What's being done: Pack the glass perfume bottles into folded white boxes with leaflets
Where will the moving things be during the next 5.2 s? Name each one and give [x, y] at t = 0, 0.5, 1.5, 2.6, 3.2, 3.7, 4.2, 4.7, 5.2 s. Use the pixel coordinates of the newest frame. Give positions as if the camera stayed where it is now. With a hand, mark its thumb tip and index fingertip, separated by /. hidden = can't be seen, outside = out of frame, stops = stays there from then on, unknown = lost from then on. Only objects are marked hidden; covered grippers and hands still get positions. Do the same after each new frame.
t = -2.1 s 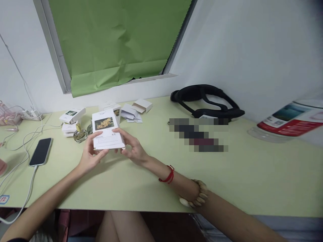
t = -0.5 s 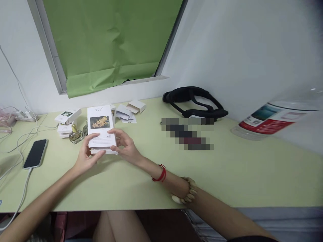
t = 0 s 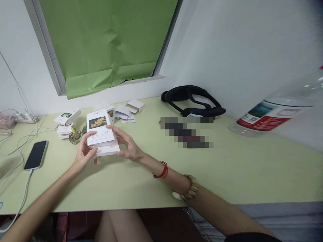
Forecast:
left hand: [97, 148]/[95, 134] [101, 148]/[97, 134] [102, 148]/[98, 136] [95, 143]/[96, 138] [100, 145]/[100, 141] [100, 146]/[100, 142] [105, 151]/[99, 141] [104, 149]/[97, 141] [109, 156]/[98, 143]
right hand: [116, 153]/[104, 128] [109, 147]/[106, 132] [113, 139]/[106, 128] [124, 146]/[108, 123] [118, 142]/[108, 125] [118, 137]/[110, 126] [115, 138]/[109, 127] [114, 138]/[108, 126] [112, 144]/[108, 128]

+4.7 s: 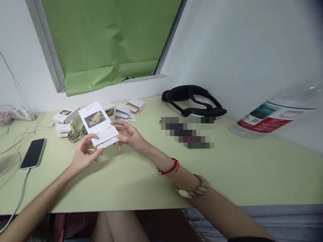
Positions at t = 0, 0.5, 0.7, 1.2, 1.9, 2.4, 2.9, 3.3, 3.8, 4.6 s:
left hand: [104, 148]/[97, 140] [109, 156]/[98, 142] [104, 150]/[94, 140] [98, 144]/[95, 139] [96, 146]/[94, 138] [96, 144]/[94, 138] [96, 144]/[93, 138] [96, 143]/[94, 137] [101, 148]/[94, 134] [100, 149]/[95, 136]
right hand: [115, 137]/[109, 125] [112, 143]/[108, 126] [114, 147]/[107, 127] [114, 139]/[108, 129] [113, 146]/[108, 130] [112, 147]/[108, 132] [110, 148]/[107, 133] [111, 143]/[106, 130] [110, 146]/[108, 133] [112, 146]/[108, 132]

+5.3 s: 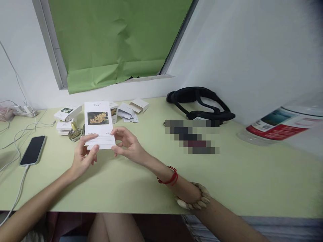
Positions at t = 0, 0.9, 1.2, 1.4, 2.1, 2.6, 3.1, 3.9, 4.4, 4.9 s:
white perfume box with yellow flower picture: [99, 124] [100, 123] [110, 114] [119, 110] [104, 163] [102, 158] [102, 163] [104, 164] [101, 163] [100, 156]
left hand: [97, 146]/[97, 137] [96, 148]/[99, 138] [102, 157]/[87, 129] [74, 133]/[73, 121] [106, 150]/[101, 134] [100, 145]/[95, 133] [100, 145]/[95, 139] [99, 145]/[95, 141] [96, 140]/[92, 138] [88, 134]/[99, 141]
right hand: [109, 149]/[110, 136] [108, 149]/[111, 142] [127, 125]/[123, 119] [135, 121]/[131, 111] [108, 138]/[104, 134] [111, 133]/[104, 132] [108, 138]/[101, 136] [105, 144]/[99, 141] [108, 139]/[101, 137] [105, 148]/[100, 141]

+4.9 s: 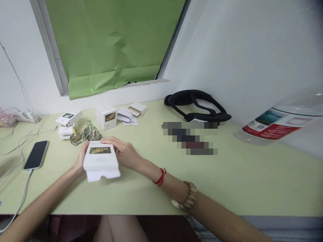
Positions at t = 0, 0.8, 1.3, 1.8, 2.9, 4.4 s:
white perfume box with yellow flower picture: [101, 159] [103, 146] [104, 145] hidden [133, 138] hidden
left hand: [89, 138]/[100, 145] [95, 148]/[95, 140] [96, 147]/[93, 138] [84, 137]/[82, 134] [103, 153]/[103, 153] [79, 134]/[71, 125]
right hand: [106, 151]/[101, 144] [106, 149]/[104, 137] [106, 148]/[110, 130] unknown

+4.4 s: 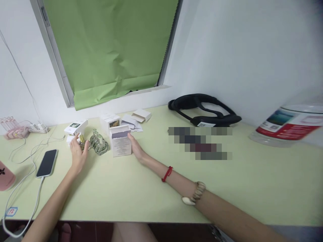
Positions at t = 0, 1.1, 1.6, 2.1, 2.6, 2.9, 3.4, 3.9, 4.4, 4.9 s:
white perfume box with yellow flower picture: hidden [114, 146] [115, 147] [116, 148] [116, 149] stops
yellow glass perfume bottle: [81, 142] [119, 145] [126, 136] [124, 140] [120, 141] [121, 144] [119, 146] [120, 146] [120, 145] hidden
left hand: [87, 142]/[80, 134] [97, 143]/[96, 136] [110, 134]/[107, 130] [112, 139]/[110, 133] [110, 152]/[105, 138] [112, 149]/[112, 139] [110, 150]/[113, 145] [111, 152]/[117, 147] [110, 151]/[108, 143] [110, 150]/[106, 142]

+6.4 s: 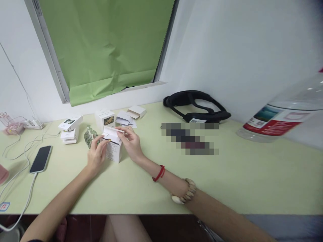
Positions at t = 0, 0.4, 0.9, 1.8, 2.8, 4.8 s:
white perfume box with yellow flower picture: [112, 146] [110, 147] [111, 148] [112, 148] [112, 148] [127, 128]
left hand: [104, 146]/[108, 142] [105, 145]/[106, 140] [105, 145]/[106, 142] [108, 148]/[108, 139] [107, 148]/[109, 139] [108, 151]/[108, 152]
right hand: [117, 131]/[115, 130] [113, 139]/[105, 136] [112, 142]/[104, 140] [112, 139]/[106, 142] [111, 139]/[106, 141] [117, 138]/[128, 125]

